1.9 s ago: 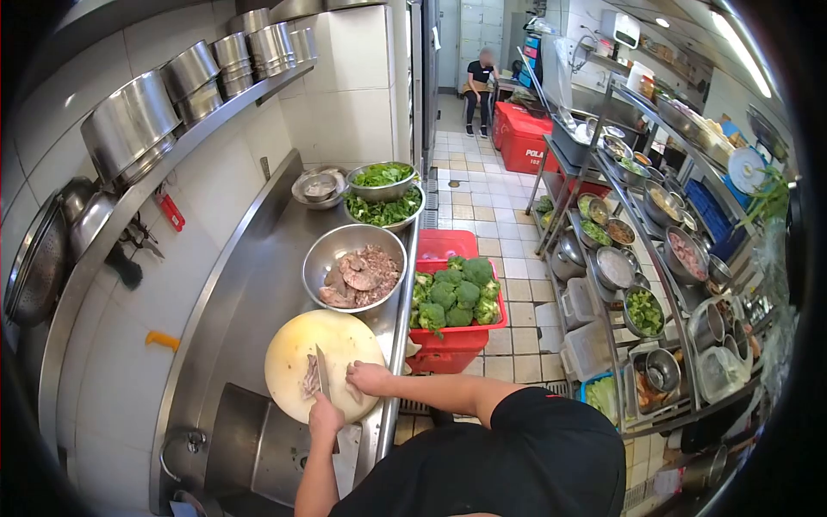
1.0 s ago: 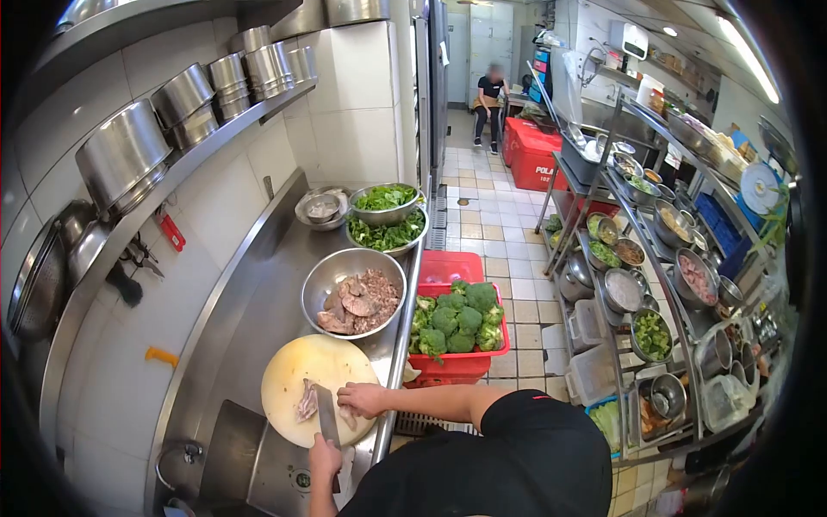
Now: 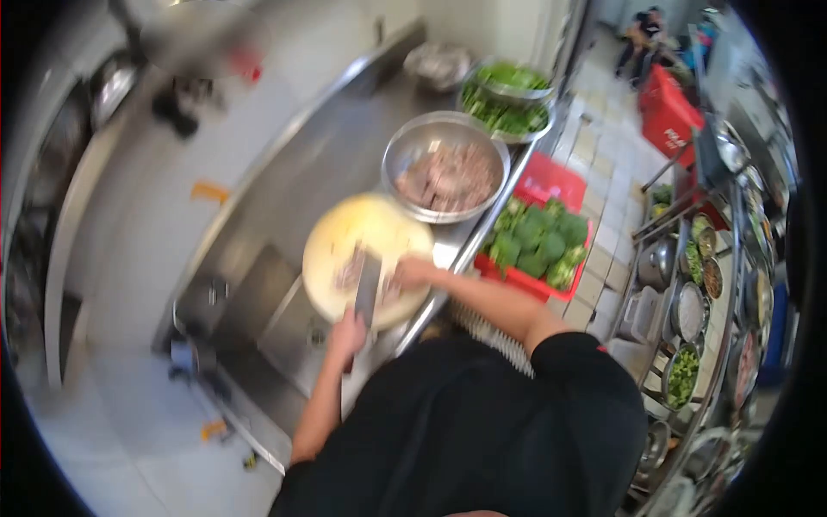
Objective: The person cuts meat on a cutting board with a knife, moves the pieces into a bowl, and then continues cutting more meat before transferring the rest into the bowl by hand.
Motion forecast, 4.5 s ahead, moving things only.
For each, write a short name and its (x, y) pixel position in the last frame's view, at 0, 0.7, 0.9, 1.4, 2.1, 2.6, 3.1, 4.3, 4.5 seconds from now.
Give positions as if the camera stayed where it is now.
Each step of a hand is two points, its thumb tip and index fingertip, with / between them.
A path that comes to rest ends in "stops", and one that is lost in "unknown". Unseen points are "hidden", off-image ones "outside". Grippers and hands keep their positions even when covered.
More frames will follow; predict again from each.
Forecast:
steel cleaver knife: (367, 291) (368, 287) (374, 289) (371, 287) (376, 286) (378, 298) (375, 303) (382, 283) (377, 301)
bunch of thin meat strips: (393, 286) (380, 297) (381, 299) (382, 299) (385, 300) stops
left hand: (361, 316)/(354, 314) (360, 320)/(354, 319) (363, 323)/(358, 321) (362, 318)/(354, 315) (366, 319)/(360, 316) (368, 332)/(361, 326) (366, 337)/(358, 332) (373, 315)/(367, 313) (365, 333)/(359, 330)
right hand: (389, 286)/(395, 281) (393, 303)/(383, 294) (394, 302)/(385, 293) (390, 301)/(387, 294) (396, 301)/(389, 294) (395, 300)/(389, 294) (402, 300)/(393, 296) stops

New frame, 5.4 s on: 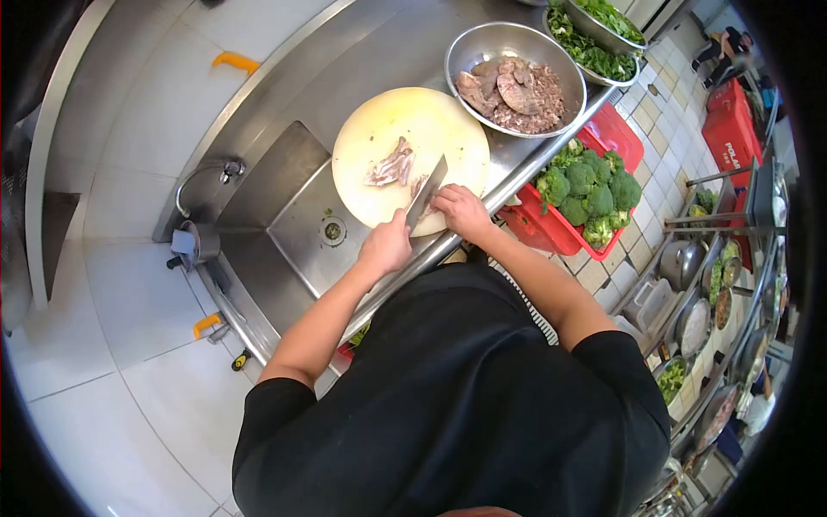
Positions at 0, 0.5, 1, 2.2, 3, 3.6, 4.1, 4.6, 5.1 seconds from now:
steel cleaver knife: (424, 196) (423, 200) (419, 206) (383, 197) (378, 181) (383, 176) (394, 182) (392, 178) (386, 176)
bunch of thin meat strips: (428, 207) (421, 190) (422, 200) (414, 202) (413, 197) (410, 196) (428, 200) stops
left hand: (407, 230)/(400, 223) (401, 237)/(393, 229) (401, 247)/(393, 240) (370, 230)/(365, 228) (364, 214)/(360, 205) (367, 217)/(364, 205) (379, 220)/(373, 213) (374, 218)/(369, 210) (371, 210)/(365, 206)
right hand: (443, 210)/(435, 206) (444, 208)/(435, 205) (445, 205)/(445, 201) (452, 191)/(432, 176) (410, 208)/(421, 181) (404, 212)/(420, 177) (453, 199)/(453, 178) (434, 178)/(434, 172) (434, 180)/(424, 179)

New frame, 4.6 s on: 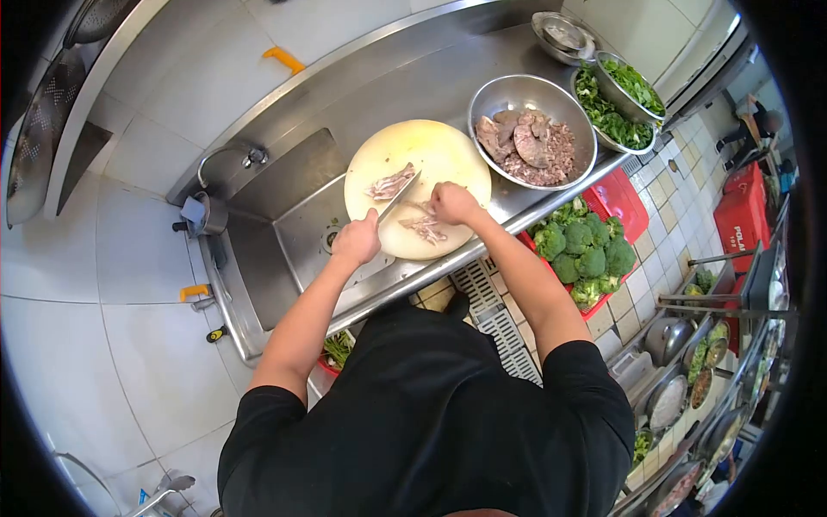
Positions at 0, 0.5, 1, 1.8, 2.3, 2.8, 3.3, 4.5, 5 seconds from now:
steel cleaver knife: (397, 199) (392, 196) (388, 196) (404, 241) (400, 248) (414, 246) (407, 248) (383, 179) (346, 195)
bunch of thin meat strips: (424, 226) (424, 222) (410, 226) (410, 251) (415, 256) (420, 256) (416, 260) (407, 239) (403, 217)
left hand: (372, 231)/(370, 223) (371, 224)/(367, 218) (368, 221)/(366, 215) (368, 253)/(363, 248) (366, 264)/(363, 255) (380, 265)/(376, 253) (376, 267)/(373, 254) (363, 206)/(359, 201) (330, 230)/(329, 226)
right hand: (435, 208)/(437, 203) (434, 210)/(427, 207) (428, 238)/(424, 228) (425, 256)/(426, 252) (428, 256)/(430, 252) (429, 254)/(432, 251) (427, 257)/(429, 252) (415, 250)/(409, 209) (403, 220)/(406, 215)

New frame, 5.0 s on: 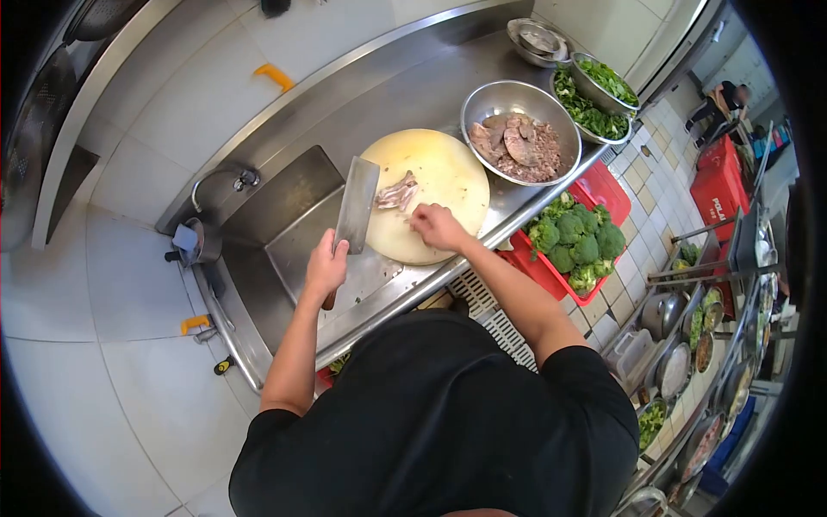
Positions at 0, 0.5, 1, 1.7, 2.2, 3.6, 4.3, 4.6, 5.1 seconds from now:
steel cleaver knife: (357, 207) (362, 212) (387, 215) (394, 227) (407, 224) (404, 217) (407, 232) (411, 221) (416, 226)
left hand: (344, 242)/(341, 239) (349, 245)/(343, 240) (366, 237)/(364, 235) (375, 256)/(368, 248) (387, 255)/(379, 246) (387, 244)/(380, 236) (389, 266)/(383, 259) (393, 248)/(386, 244) (396, 257)/(391, 251)
right hand: (413, 227)/(415, 222) (418, 242)/(425, 209) (417, 240)/(428, 221) (415, 226)/(417, 224) (415, 227)/(417, 226) (421, 237)/(427, 214) (425, 237)/(426, 224) stops

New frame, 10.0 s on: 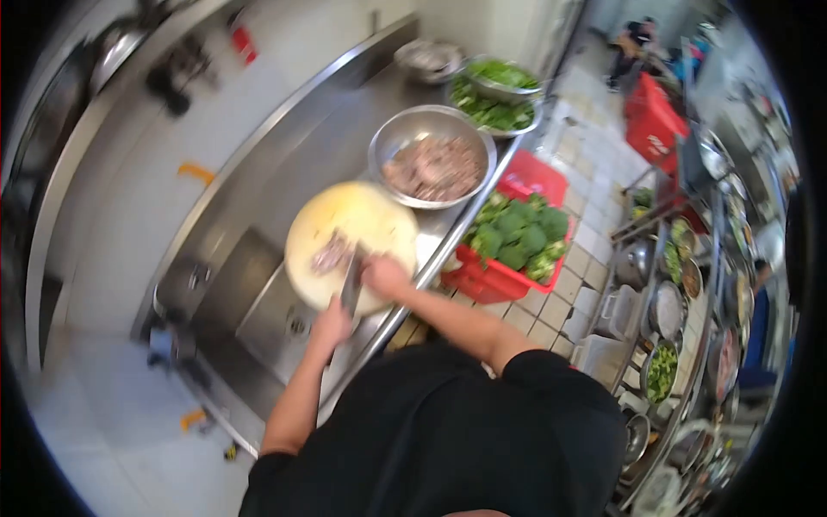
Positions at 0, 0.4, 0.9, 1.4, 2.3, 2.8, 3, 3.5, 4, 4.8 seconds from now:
left hand: (346, 311)/(337, 300) (347, 311)/(340, 307) (341, 321)/(335, 316) (340, 312)/(333, 309) (336, 316)/(329, 313) (340, 318)/(334, 313) (336, 319)/(331, 313) (343, 312)/(338, 308) (331, 316)/(325, 312) (342, 317)/(336, 310)
right hand: (364, 277)/(365, 275) (379, 267)/(381, 260) (367, 287)/(366, 266) (364, 278)/(366, 267) (372, 288)/(373, 276) (370, 285)/(369, 272) (369, 285)/(368, 276) (375, 287)/(372, 277) (374, 278)/(374, 271) (368, 280)/(370, 279)

